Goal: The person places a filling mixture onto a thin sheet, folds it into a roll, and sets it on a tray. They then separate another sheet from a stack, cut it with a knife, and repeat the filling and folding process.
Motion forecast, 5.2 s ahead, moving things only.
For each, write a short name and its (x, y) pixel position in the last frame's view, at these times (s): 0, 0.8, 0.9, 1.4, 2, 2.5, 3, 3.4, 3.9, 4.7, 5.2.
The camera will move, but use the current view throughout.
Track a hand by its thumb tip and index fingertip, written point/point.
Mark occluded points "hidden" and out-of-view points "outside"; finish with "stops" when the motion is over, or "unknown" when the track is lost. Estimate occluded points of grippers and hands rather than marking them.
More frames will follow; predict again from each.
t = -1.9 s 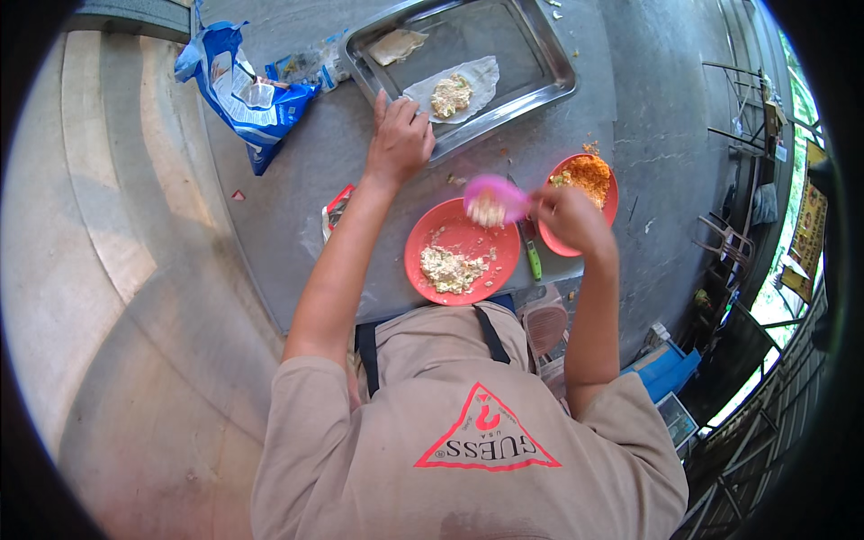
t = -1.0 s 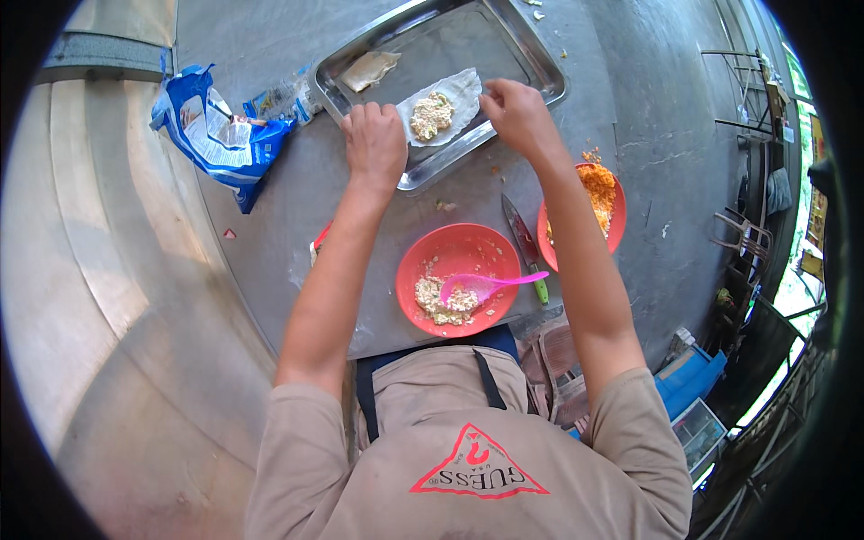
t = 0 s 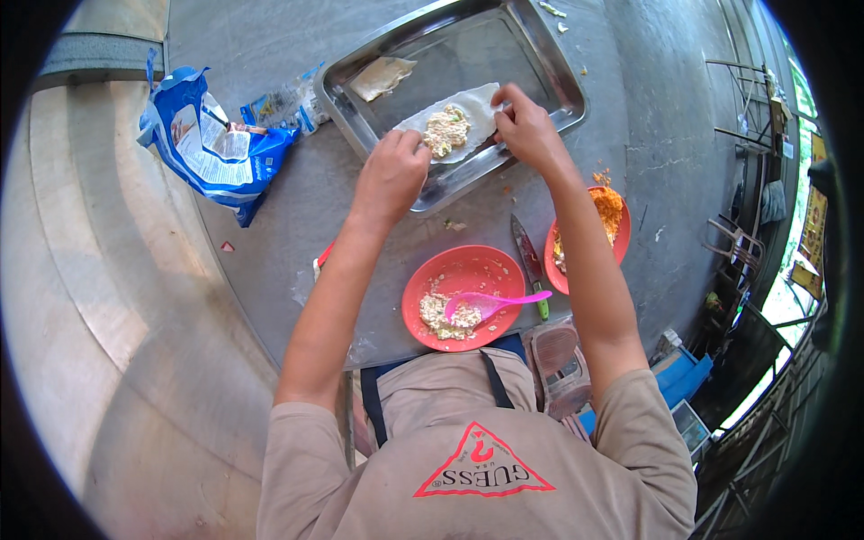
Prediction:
left hand: (422, 162)/(419, 160) (420, 158)/(418, 154) (420, 157)/(417, 154) (416, 149)/(412, 143) (420, 153)/(417, 140) (433, 154)/(422, 143) (428, 147)/(419, 140) (426, 153)/(441, 131) (432, 151)/(436, 131) (428, 156)/(432, 133) (403, 131)/(402, 127)
right hand: (498, 119)/(497, 110) (496, 132)/(497, 123) (495, 136)/(494, 124) (472, 156)/(475, 142) (471, 140)/(475, 135) (466, 129)/(469, 124) (466, 121)/(464, 118) (466, 122)/(465, 114) (460, 157)/(457, 133) (449, 162)/(452, 134) (477, 101)/(458, 87)

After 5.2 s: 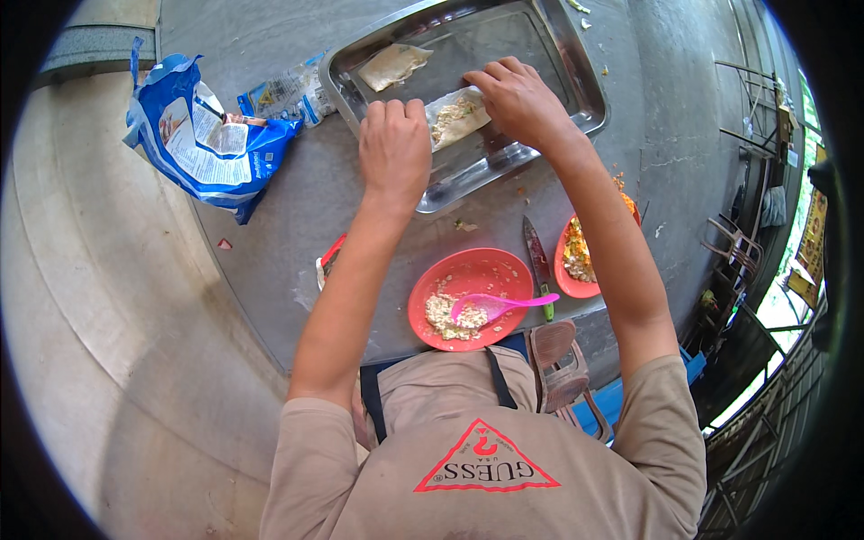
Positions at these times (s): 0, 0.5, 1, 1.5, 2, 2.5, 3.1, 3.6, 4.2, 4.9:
left hand: (413, 124)/(412, 120) (417, 124)/(419, 117) (414, 136)/(418, 131) (419, 138)/(419, 134) (416, 139)/(417, 135) (427, 147)/(439, 120) (426, 148)/(449, 120) (427, 144)/(445, 122) (429, 154)/(435, 122) (435, 160)/(446, 131)
right hand: (493, 95)/(473, 79) (481, 100)/(464, 94) (494, 118)/(485, 112) (486, 127)/(461, 103) (477, 140)/(452, 112) (476, 147)/(454, 118) (481, 137)/(465, 111) (495, 132)/(484, 106) (510, 106)/(508, 84) (507, 104)/(518, 103)

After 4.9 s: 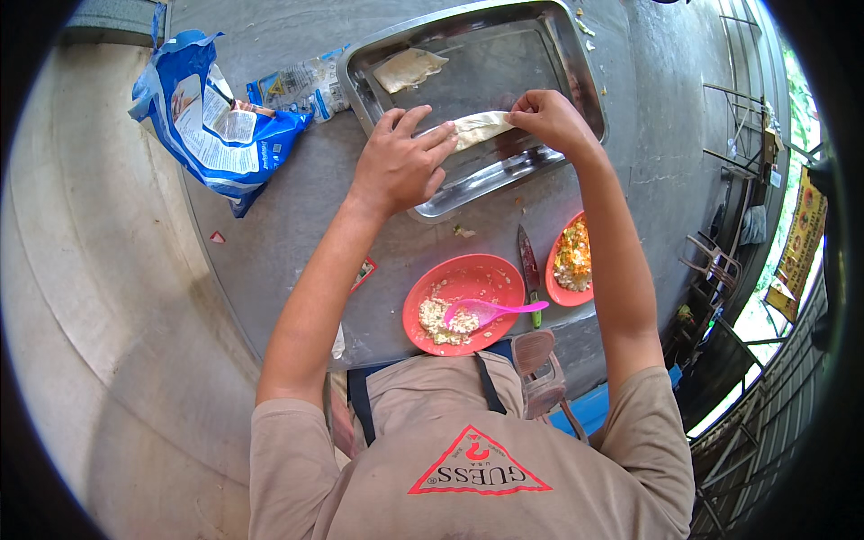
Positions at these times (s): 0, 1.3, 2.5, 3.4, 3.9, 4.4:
thin white wrapper with filling: (475, 128) (488, 126) (490, 120) (471, 133) (460, 143) (455, 135)
left hand: (438, 165)/(451, 138) (477, 118)/(487, 109) (472, 131)/(482, 122) (475, 105)/(488, 104) (452, 126)/(459, 125) (434, 150)/(444, 136)
right hand: (510, 117)/(520, 116) (504, 125)/(502, 102) (499, 120)/(500, 99) (504, 123)/(504, 107) (473, 149)/(475, 141) (466, 161)/(461, 139)

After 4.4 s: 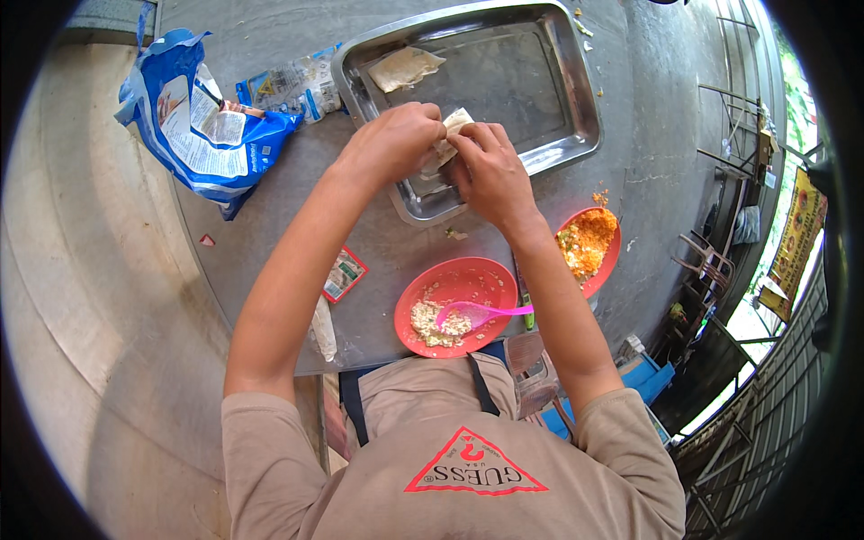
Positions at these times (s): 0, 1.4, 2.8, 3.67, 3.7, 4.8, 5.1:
left hand: (427, 151)/(437, 137) (408, 145)/(416, 148) (437, 132)/(432, 127) (446, 129)/(432, 124) stops

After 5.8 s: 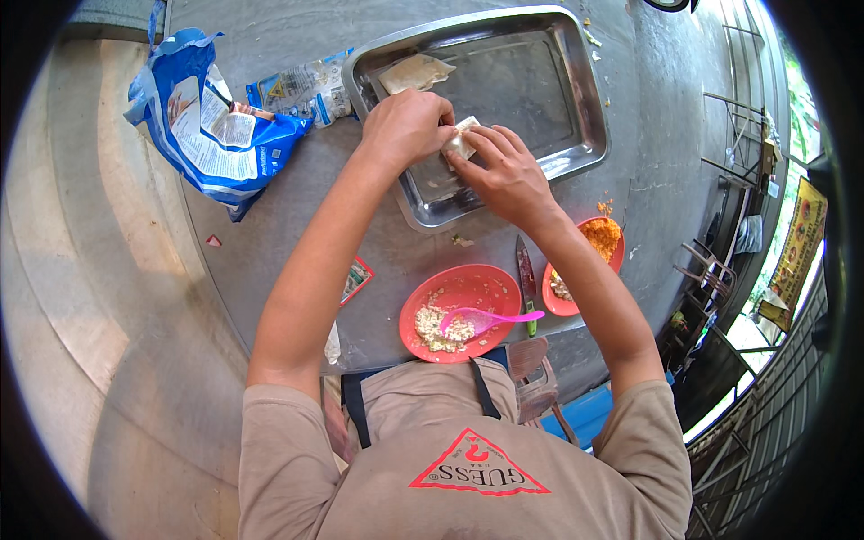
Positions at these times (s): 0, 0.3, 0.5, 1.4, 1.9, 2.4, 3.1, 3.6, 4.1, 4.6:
thin white wrapper with filling: (460, 138) (462, 138) (462, 140) (464, 131) (466, 125) (470, 119) (484, 55) (479, 58) (476, 55) (483, 53)
left hand: (448, 130)/(445, 126) (448, 131)/(445, 126) (449, 134)/(445, 127) (448, 115)/(451, 107) (470, 121)/(469, 104) (473, 108)/(470, 102) (423, 139)/(422, 115) (386, 232)/(391, 204) (377, 290)/(378, 260) (394, 315)/(388, 287)
right hand: (471, 170)/(455, 151) (466, 170)/(454, 153) (460, 167)/(459, 155) (478, 155)/(472, 139) (499, 119)/(478, 110) (490, 104)/(478, 103) (500, 46)/(495, 47) (495, 53)/(502, 51) (482, 74)/(495, 49) (510, 213)/(523, 188)

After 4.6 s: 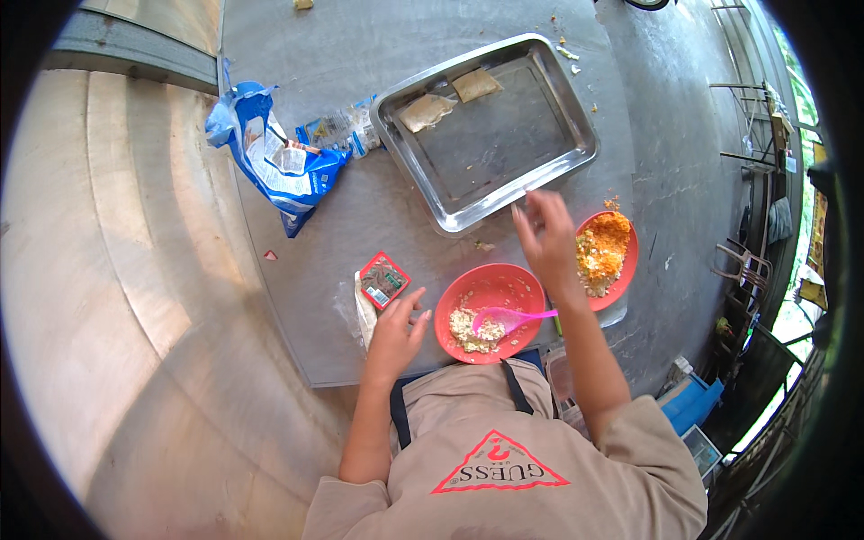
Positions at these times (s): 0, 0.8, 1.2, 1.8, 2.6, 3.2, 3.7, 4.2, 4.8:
left hand: (428, 314)/(422, 290) (419, 117)/(417, 112) (420, 111)/(424, 106) (414, 300)/(406, 274) (412, 338)/(403, 324) (357, 308)/(346, 305) (356, 300)/(348, 300) (351, 302)/(345, 300) (355, 294)/(347, 294)
right hand: (519, 215)/(526, 192) (578, 377)/(583, 369) (576, 373)/(580, 366) (569, 328)/(579, 312) (568, 304)/(569, 293) (582, 304)/(582, 296) (592, 303)/(593, 295) stops

